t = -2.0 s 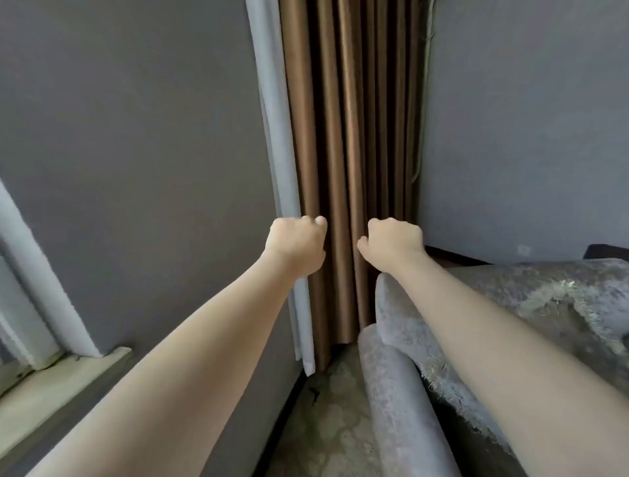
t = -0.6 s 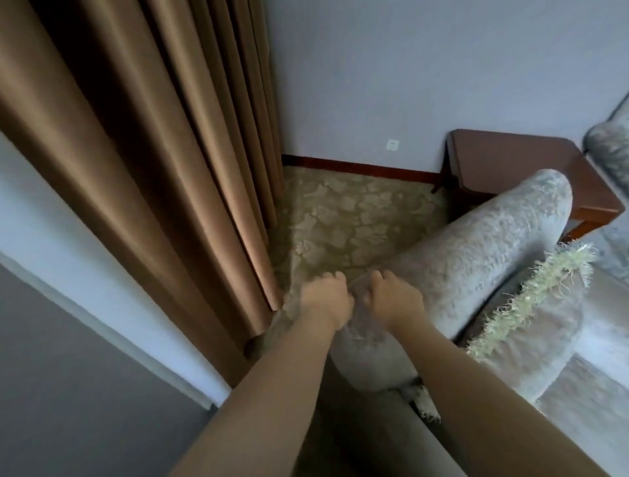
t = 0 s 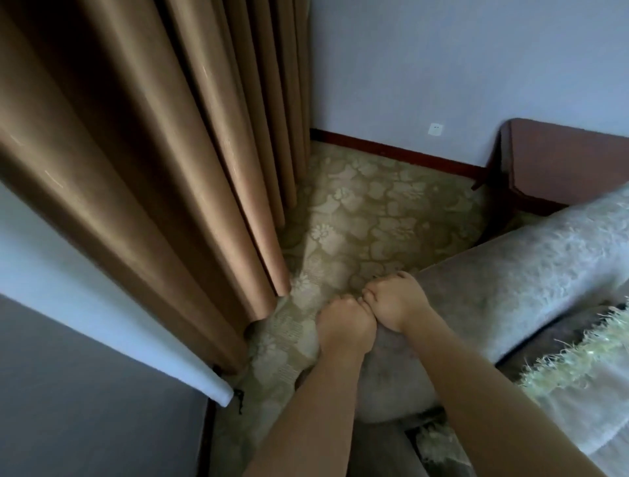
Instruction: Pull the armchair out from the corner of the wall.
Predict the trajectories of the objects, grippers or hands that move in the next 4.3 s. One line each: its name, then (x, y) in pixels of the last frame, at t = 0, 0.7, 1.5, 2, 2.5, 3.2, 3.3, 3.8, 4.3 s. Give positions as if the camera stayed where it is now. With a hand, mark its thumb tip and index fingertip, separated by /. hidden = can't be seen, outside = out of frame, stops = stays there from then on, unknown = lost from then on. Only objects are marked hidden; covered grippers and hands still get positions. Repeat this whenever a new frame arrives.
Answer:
grey velvet armchair: (491, 339) (502, 352) (475, 364) (482, 371) (481, 384) (479, 384) (479, 385) (478, 403) (467, 399)
left hand: (356, 295)/(350, 307) (353, 318)/(346, 325) (341, 326)/(333, 334) (339, 329)/(336, 340) (328, 351)/(325, 359) (328, 347)/(325, 359) (329, 349)/(326, 358) (317, 381)/(315, 387) (314, 366)/(310, 372)
right hand: (360, 289)/(367, 298) (363, 302)/(367, 303) (348, 314)/(354, 323) (345, 317)/(353, 322) (336, 335)/(345, 339) (338, 329)/(345, 334) (338, 330)/(345, 332) (323, 360)/(333, 354) (322, 345)/(332, 351)

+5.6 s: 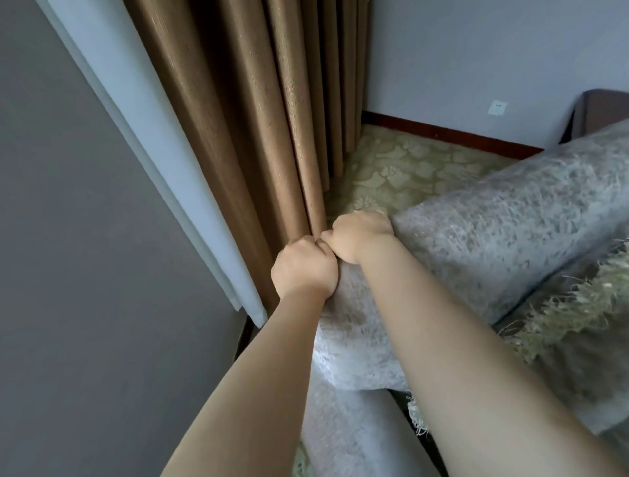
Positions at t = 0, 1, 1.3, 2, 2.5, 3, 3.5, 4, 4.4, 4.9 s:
grey velvet armchair: (491, 300) (510, 381) (517, 395) (485, 406) (465, 398) (501, 423) (490, 449) (491, 438) outside outside
left hand: (315, 235)/(317, 255) (297, 289)/(301, 318) (279, 317)/(286, 341) (274, 321)/(283, 343) (275, 310)/(283, 329) (269, 334)/(282, 354) (243, 367)/(259, 386) (242, 366)/(257, 382) (240, 395)/(258, 408) (238, 425)/(259, 430)
right hand: (324, 225)/(338, 237) (306, 273)/(310, 283) (291, 297)/(301, 304) (295, 297)/(304, 320) (295, 288)/(305, 310) (293, 315)/(295, 316) (269, 344)/(279, 346) (265, 345)/(273, 347) (271, 375)/(274, 368) (277, 397)/(278, 385)

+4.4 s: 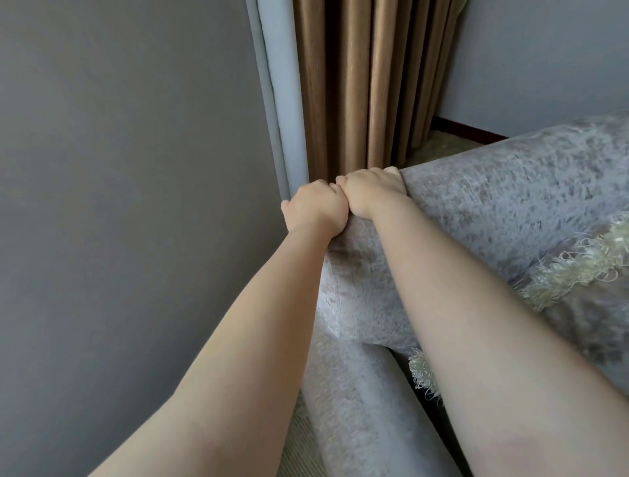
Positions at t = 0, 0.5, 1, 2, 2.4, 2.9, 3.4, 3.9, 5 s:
grey velvet armchair: (501, 261) (523, 261) (496, 267) (406, 250) (410, 262) (430, 260) (441, 283) (450, 307) (444, 352)
left hand: (325, 177)/(330, 198) (326, 176)/(333, 196) (293, 193)/(300, 213) (262, 203)/(267, 223) (260, 205)/(265, 226) (259, 207)/(266, 224) (245, 229)/(254, 244) (233, 249)/(243, 267) (179, 293)/(194, 314)
right hand: (342, 181)/(341, 189) (347, 178)/(345, 187) (316, 187)/(315, 201) (274, 197)/(287, 219) (276, 200)/(282, 214) (277, 197)/(282, 213) (264, 216)/(267, 230) (256, 237)/(258, 248) (211, 272)/(216, 278)

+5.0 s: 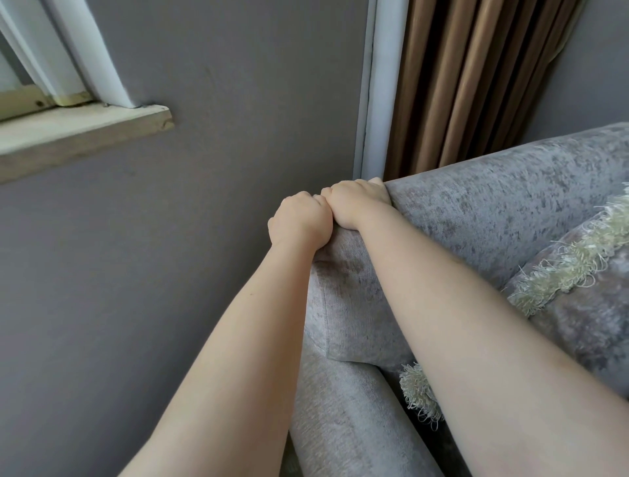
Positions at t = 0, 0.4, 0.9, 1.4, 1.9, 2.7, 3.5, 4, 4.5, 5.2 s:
grey velvet armchair: (496, 270) (468, 279) (418, 277) (418, 276) (438, 279) (425, 290) (448, 293) (462, 322) (481, 343) (488, 367)
left hand: (310, 195)/(314, 214) (292, 202)/(294, 222) (276, 209)/(277, 228) (275, 209)/(277, 229) (274, 214)/(277, 234) (254, 235)/(257, 255) (257, 238)/(262, 257) (239, 267)/(245, 289) (234, 280)/(240, 306) (232, 285)/(238, 312)
right hand: (329, 190)/(326, 202) (310, 199)/(306, 211) (291, 202)/(294, 218) (291, 202)/(294, 217) (292, 205)/(292, 219) (272, 228)/(278, 244) (278, 229)/(276, 244) (266, 253)/(262, 273) (263, 260)/(259, 273) (265, 265)/(262, 281)

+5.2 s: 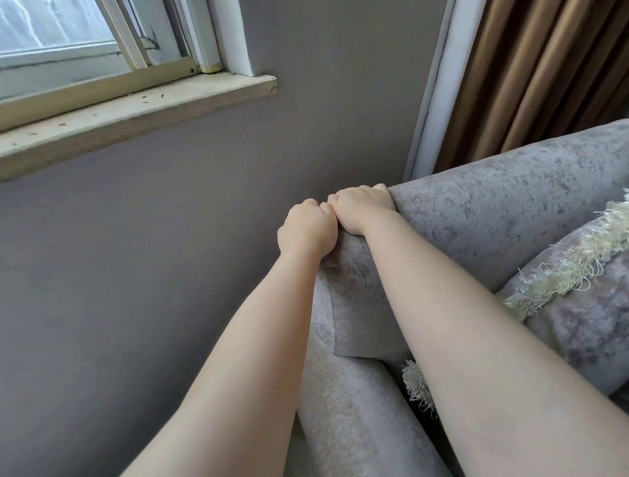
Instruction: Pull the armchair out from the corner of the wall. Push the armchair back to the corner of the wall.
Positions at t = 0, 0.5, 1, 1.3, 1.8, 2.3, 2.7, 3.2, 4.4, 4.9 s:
grey velvet armchair: (491, 280) (475, 298) (479, 278) (487, 264) (481, 275) (460, 311) (463, 356) (471, 374) (514, 461) (514, 461)
left hand: (318, 203)/(320, 222) (307, 206)/(306, 224) (308, 205)/(309, 223) (307, 208)/(308, 225) (296, 227)/(300, 246) (276, 258)/(281, 279) (270, 260)/(272, 282) (278, 256)/(278, 275) (501, 204)/(509, 171) (522, 213)/(527, 177)
right hand: (339, 196)/(334, 210) (322, 198)/(328, 217) (326, 197)/(328, 213) (328, 200)/(325, 213) (319, 218)/(316, 230) (302, 241)/(303, 255) (296, 240)/(302, 259) (299, 239)/(312, 249) (329, 223)/(401, 230) (421, 243)/(428, 238)

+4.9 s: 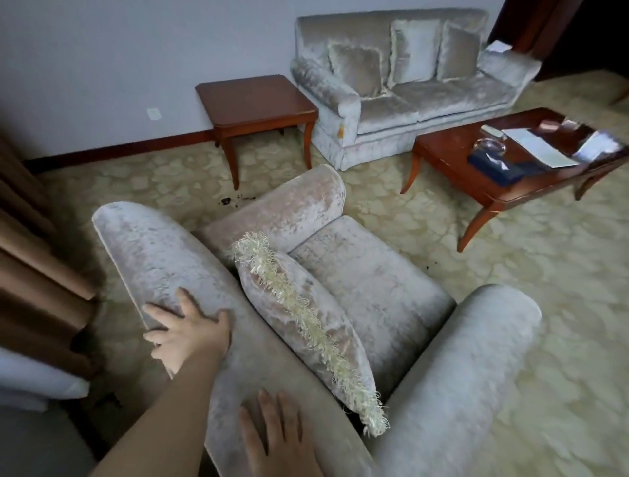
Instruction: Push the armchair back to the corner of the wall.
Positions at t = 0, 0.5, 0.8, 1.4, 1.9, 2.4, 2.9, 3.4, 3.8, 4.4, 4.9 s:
grey velvet armchair: (339, 334) (339, 334) (339, 334) (339, 334) (339, 334) (339, 334) (339, 334) (328, 319) (325, 355) (307, 373) (299, 360)
left hand: (222, 308)/(177, 291) (154, 232)/(112, 225) (150, 221)/(114, 213) (145, 224)/(159, 215) (126, 226)/(158, 212) (102, 238)/(144, 239) (109, 219)/(134, 238) (105, 246)/(108, 266) (90, 244)/(108, 257) (94, 241)/(106, 258) (114, 213)/(124, 230)
right hand: (272, 422)/(258, 411) (184, 401)/(223, 338) (130, 313)/(175, 267) (160, 237)/(178, 242) (158, 221)/(171, 232) (155, 223)/(173, 234) (168, 247)/(168, 267) (104, 240)/(115, 247) (90, 238)/(100, 250) (89, 229)/(94, 245) (110, 202)/(117, 217)

